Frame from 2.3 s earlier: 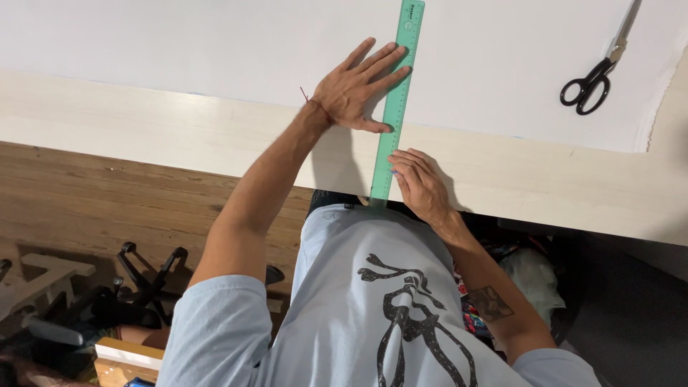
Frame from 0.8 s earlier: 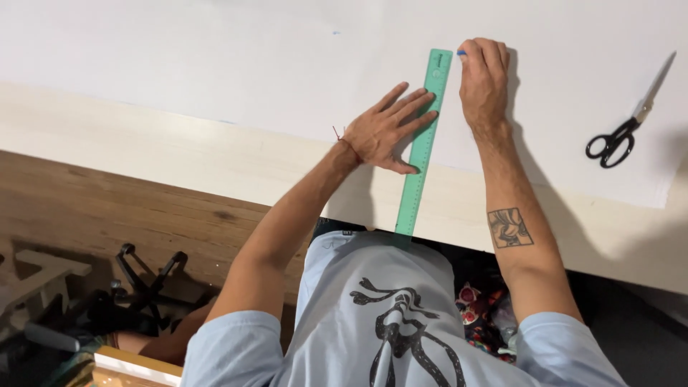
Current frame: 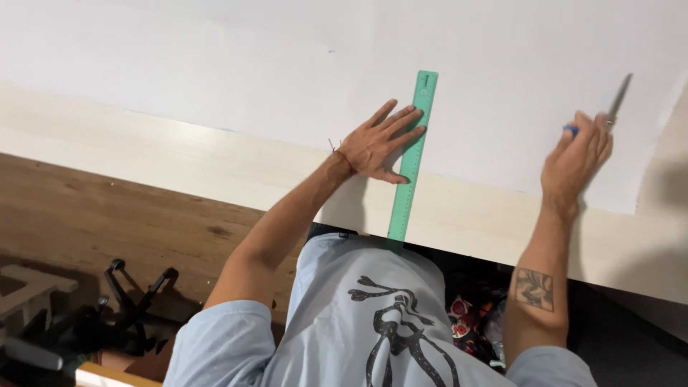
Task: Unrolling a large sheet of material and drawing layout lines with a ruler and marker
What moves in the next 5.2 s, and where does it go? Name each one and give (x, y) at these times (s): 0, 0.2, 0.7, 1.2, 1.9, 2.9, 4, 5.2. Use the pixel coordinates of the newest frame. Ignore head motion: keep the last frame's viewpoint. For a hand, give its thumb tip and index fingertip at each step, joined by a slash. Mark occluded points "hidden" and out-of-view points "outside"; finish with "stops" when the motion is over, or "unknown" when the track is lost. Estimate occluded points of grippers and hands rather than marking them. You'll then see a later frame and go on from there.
green plastic ruler: (412, 161) (439, 175) (496, 180) (500, 176) (503, 173) (503, 174) (564, 191) (597, 186)
blue marking chalk: (571, 129) (598, 166) (549, 198) (507, 214) (567, 107) (547, 89) (669, 201) (593, 230)
black-handled scissors: (606, 124) (623, 155) (665, 184) (665, 184) (665, 184) (665, 184) outside (686, 210)
left hand: (410, 185)/(427, 128) (436, 197)/(455, 140) (493, 202)/(519, 142) (495, 195)/(521, 137) (498, 192)/(522, 136) (500, 194)/(517, 135) (561, 215)/(585, 157) (597, 211)/(614, 151)
right hand: (572, 131)/(576, 115) (601, 168)/(608, 151) (554, 202)/(550, 187) (508, 220)/(504, 202) (567, 108)/(564, 103) (552, 87)/(546, 87) (672, 206)/(665, 196) (599, 232)/(592, 221)

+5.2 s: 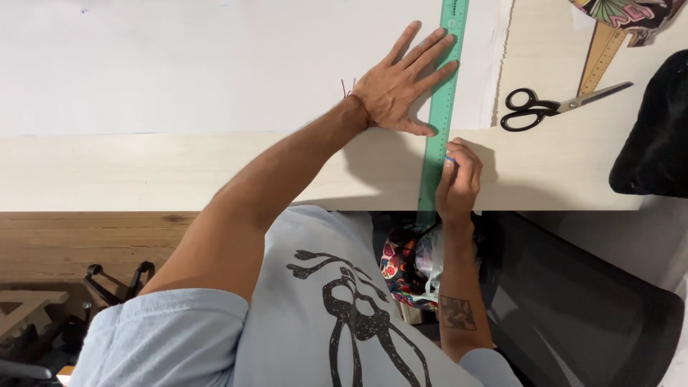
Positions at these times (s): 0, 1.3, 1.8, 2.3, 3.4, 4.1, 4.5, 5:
green plastic ruler: (441, 110) (436, 117) (437, 128) (437, 136) outside outside outside outside
blue marking chalk: (449, 161) outside (470, 1) (513, 16) (72, 151) outside outside outside
left hand: (437, 142)/(460, 60) (436, 144)/(447, 70) (433, 144)/(446, 73) (435, 147)/(448, 78) outside outside outside outside
right hand: (453, 162)/(450, 150) outside outside (506, 22)/(505, 8) (65, 150)/(66, 146) outside outside outside

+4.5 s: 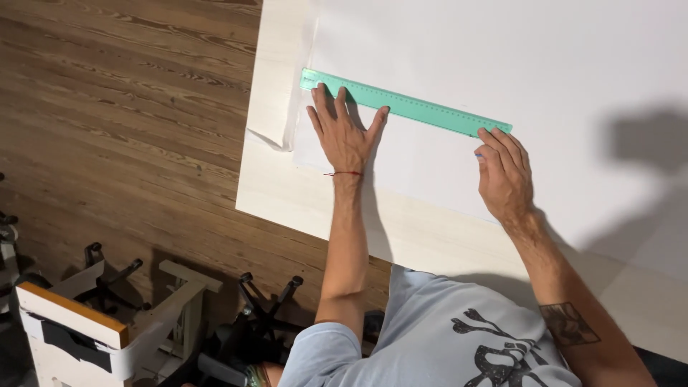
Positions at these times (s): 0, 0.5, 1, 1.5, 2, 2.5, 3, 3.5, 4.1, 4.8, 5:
green plastic ruler: (406, 106) (406, 105) (406, 106) (402, 106) (398, 105) (398, 107) (470, 142) (553, 148) (549, 140) (543, 139) (542, 140)
blue marking chalk: (479, 157) (482, 154) (497, 133) (470, 109) (431, 100) (294, 44) (570, 194) (614, 203) (617, 194) (666, 151) (646, 138)
left hand: (390, 110)/(342, 90) (391, 109)/(341, 89) (392, 109)/(341, 89) (391, 110)/(340, 91) (390, 109)/(338, 89) (386, 113)/(339, 95) (446, 159)/(409, 125) (510, 171)/(496, 130) (505, 171)/(484, 124) (504, 172)/(488, 126) (505, 174)/(490, 127)
right hand: (476, 154)/(478, 150) (479, 153)/(479, 150) (497, 135)/(494, 130) (469, 109)/(468, 105) (432, 99)/(431, 99) (295, 49)/(292, 45) (568, 192)/(566, 187) (609, 200)/(610, 198) (611, 195)/(609, 190) (662, 150)/(661, 146) (641, 135)/(642, 134)

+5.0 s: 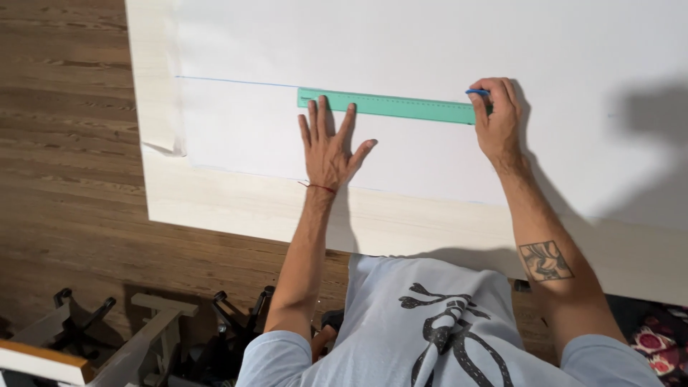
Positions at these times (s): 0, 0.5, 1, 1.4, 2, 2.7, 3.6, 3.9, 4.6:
green plastic ruler: (399, 108) (401, 106) (399, 107) (395, 107) (400, 110) (511, 132) (536, 122) stops
blue marking chalk: (476, 91) (466, 121) (459, 99) (450, 99) (295, 86) (546, 163) (640, 127) (621, 117) (548, 105)
left hand: (377, 143)/(353, 104) (376, 143)/(352, 105) (377, 142)/(353, 104) (377, 143)/(353, 105) (376, 145)/(353, 112) (478, 176)/(464, 135) (505, 170)/(494, 124) stops
right hand: (472, 89)/(473, 88) (465, 122)/(465, 119) (465, 98)/(461, 94) (453, 99)/(449, 97) (304, 92)/(294, 88) (549, 167)/(545, 162) (640, 130)/(631, 125) (623, 115)/(620, 114) (549, 106)/(548, 106)

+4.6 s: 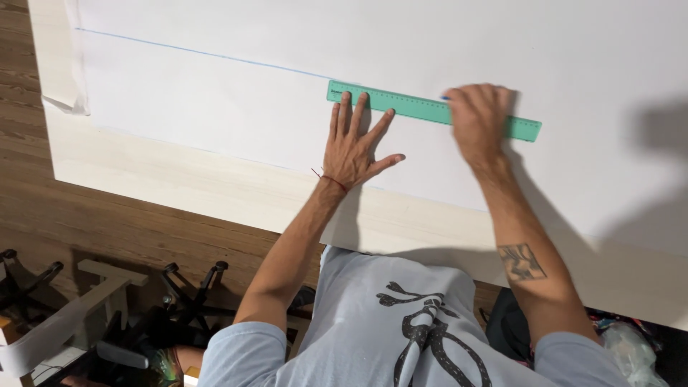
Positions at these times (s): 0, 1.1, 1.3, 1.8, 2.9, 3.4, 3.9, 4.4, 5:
green plastic ruler: (432, 111) (502, 135) (542, 142) (571, 140) (568, 139) (572, 139) (579, 159) outside outside
blue marking chalk: (445, 97) (527, 175) (567, 182) (616, 174) (597, 131) (480, 95) (653, 172) outside outside
left hand: (407, 161)/(395, 111) (468, 177)/(462, 132) (499, 184)/(498, 139) (526, 189)/(529, 140) (526, 189)/(527, 138) (529, 188)/(522, 139) (540, 205)/(544, 159) (619, 218)/(633, 170) (629, 215)/(644, 167)
right hand: (447, 98)/(445, 98) (533, 175)/(528, 172) (569, 182)/(564, 179) (624, 178)/(616, 172) (598, 129)/(595, 129) (477, 99)/(478, 93) (650, 169)/(661, 164) outside outside

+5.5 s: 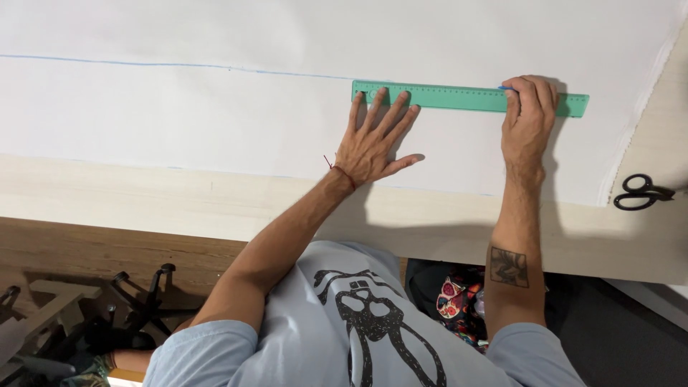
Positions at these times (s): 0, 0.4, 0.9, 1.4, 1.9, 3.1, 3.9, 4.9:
green plastic ruler: (470, 99) (470, 97) (472, 100) (510, 114) (557, 108) stops
blue marking chalk: (505, 88) (501, 85) (365, 78) (578, 122) (617, 122) (643, 102) (615, 98) (629, 96)
left hand: (422, 159)/(420, 107) (424, 159)/(418, 105) (424, 162)/(417, 107) (456, 176)/(457, 117) (492, 168)/(496, 113) stops
right hand: (511, 85)/(505, 85) (512, 84)/(500, 84) (370, 80)/(368, 72) (584, 121)/(578, 116) (623, 125)/(618, 116) (650, 101)/(642, 98) (629, 96)/(615, 96) (639, 98)/(627, 91)

